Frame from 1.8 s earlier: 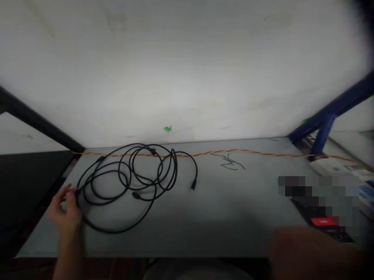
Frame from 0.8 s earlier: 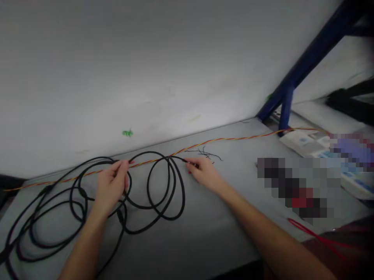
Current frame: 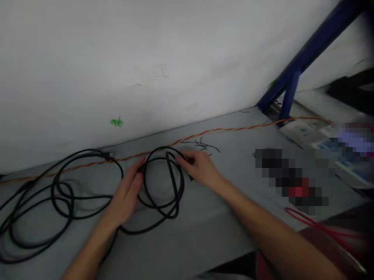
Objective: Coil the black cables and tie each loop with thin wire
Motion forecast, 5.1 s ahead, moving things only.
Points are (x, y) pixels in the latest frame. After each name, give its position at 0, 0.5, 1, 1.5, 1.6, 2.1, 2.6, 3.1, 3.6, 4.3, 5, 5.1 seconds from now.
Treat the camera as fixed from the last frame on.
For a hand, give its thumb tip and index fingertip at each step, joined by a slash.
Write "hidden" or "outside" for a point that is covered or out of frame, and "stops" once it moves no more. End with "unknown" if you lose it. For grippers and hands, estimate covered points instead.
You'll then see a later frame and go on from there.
black HDMI cable: (161, 188) (164, 194) (163, 197) (166, 197) (168, 197) (170, 197) (166, 194) (165, 191) (169, 179) (162, 180) (169, 180) (168, 181)
left hand: (140, 174)/(145, 159) (158, 176)/(148, 163) (147, 172)/(149, 171) (150, 177)/(152, 165) (154, 187)/(153, 163) (150, 180)/(152, 163) (141, 170)/(154, 163) (156, 178)/(157, 167) (146, 171)/(145, 163) (145, 171)/(140, 160) (133, 169)/(140, 159) (132, 170)/(141, 158)
right hand: (176, 159)/(175, 163) (173, 158)/(177, 172) (168, 169)/(166, 156) (163, 179)/(174, 168) (162, 176)/(176, 167) (171, 165)/(172, 163) (175, 165)/(172, 161) (146, 241)/(145, 190) (202, 147)/(195, 145) (192, 158)/(183, 144) (209, 167)/(198, 165) (207, 171)/(194, 171)

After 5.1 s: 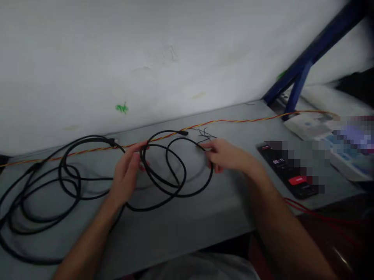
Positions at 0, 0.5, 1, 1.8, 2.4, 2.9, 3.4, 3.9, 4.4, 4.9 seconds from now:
black HDMI cable: (172, 166) (173, 177) (178, 174) (172, 175) (174, 180) (174, 183) (178, 181) (181, 168) (181, 164) (182, 164)
left hand: (138, 153)/(146, 143) (150, 161)/(156, 152) (151, 157)/(152, 165) (157, 160)/(154, 154) (162, 166)/(161, 153) (163, 168)/(165, 154) (170, 192)/(171, 162) (169, 189)/(167, 160) (164, 175)/(165, 166) (163, 175)/(167, 170)
right hand: (210, 159)/(196, 159) (189, 157)/(183, 157) (204, 139)/(204, 143) (185, 149)/(182, 155) (183, 154)/(176, 154) (180, 150)/(175, 155) (181, 152)/(179, 151) (187, 143)/(194, 152) (194, 151)/(190, 147) (198, 153)/(193, 151)

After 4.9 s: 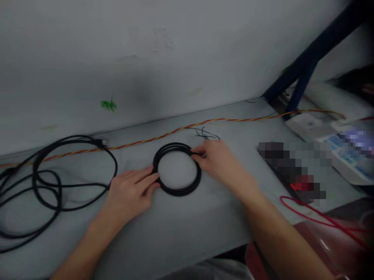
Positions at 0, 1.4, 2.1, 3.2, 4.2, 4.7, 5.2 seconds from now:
black HDMI cable: (177, 169) (161, 171) (160, 172) (162, 179) (166, 178) stops
thin black twist tie: hidden hidden hidden hidden (217, 138) (191, 180) (173, 190)
left hand: (155, 182)/(160, 176) (180, 192)/(147, 156) (170, 198)/(146, 154) (173, 190)/(156, 158) (174, 197)/(166, 182) (171, 197)/(164, 194) (170, 196)/(163, 178)
right hand: (195, 156)/(189, 153) (178, 175)/(182, 177) (176, 173)/(168, 170) (176, 164)/(172, 163) (218, 141)/(217, 141) (197, 183)/(188, 171) (186, 197)/(184, 198)

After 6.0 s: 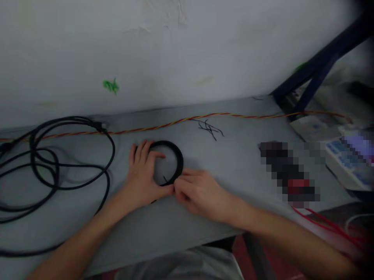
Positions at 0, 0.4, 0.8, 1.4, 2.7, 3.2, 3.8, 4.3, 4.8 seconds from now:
left hand: (172, 184)/(163, 158) (172, 184)/(162, 156) (172, 179)/(162, 154) (166, 192)/(163, 153) (165, 187)/(163, 156) (163, 191)/(159, 181) (165, 189)/(165, 187) stops
right hand: (179, 189)/(180, 198) (180, 193)/(180, 201) (178, 190)/(178, 198) (176, 192)/(179, 198) (174, 194)/(166, 192) (177, 191)/(169, 193) (178, 188)/(168, 191) (176, 186)/(168, 192) (176, 188)/(165, 189)

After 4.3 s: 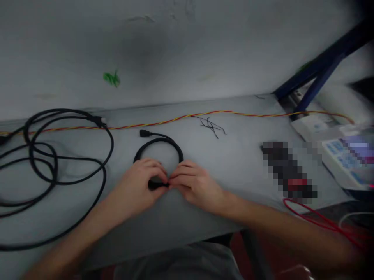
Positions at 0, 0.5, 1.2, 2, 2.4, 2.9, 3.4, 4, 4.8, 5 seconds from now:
black HDMI cable: (159, 160) (158, 161) (157, 161) (158, 163) (159, 169) (167, 182) (168, 183) (166, 184) (169, 183) (170, 183)
thin black twist tie: hidden hidden hidden hidden (210, 127) (206, 125) (204, 126) (170, 166) (167, 160) (167, 158)
left hand: (166, 186)/(168, 184) (164, 186)/(168, 183) (176, 205)/(170, 202) (152, 152)/(152, 135) (149, 150)/(150, 143) (155, 159)/(160, 154) (156, 160)/(161, 156) (156, 161)/(161, 155) (159, 161)/(165, 153) (160, 161)/(166, 157)
right hand: (177, 182)/(169, 189) (177, 185)/(166, 186) (174, 186)/(168, 187) (175, 171)/(172, 166) (214, 132)/(216, 134) (211, 130)/(210, 132) (209, 131)/(209, 128) (180, 175)/(165, 156) (173, 168)/(163, 149) (173, 166)/(164, 148)

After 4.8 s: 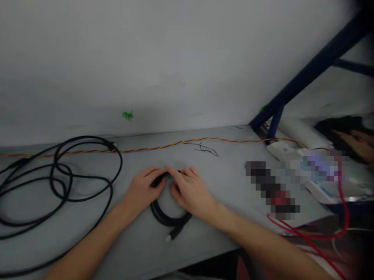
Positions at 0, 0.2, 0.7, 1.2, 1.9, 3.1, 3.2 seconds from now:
thin black twist tie: (169, 178) (169, 176) (167, 175) (166, 174) (165, 175) (167, 169) (166, 171)
left hand: (163, 178)/(168, 172) (163, 178)/(168, 175) (164, 179)/(166, 179) (163, 179)/(166, 178) (161, 177)/(165, 168) (169, 161)/(168, 162) (167, 162)/(166, 162)
right hand: (174, 185)/(166, 168) (174, 184)/(167, 167) (172, 182)/(166, 171) (170, 173)/(167, 174) (169, 178)/(166, 178) (169, 173)/(166, 172) (169, 173)/(166, 172)

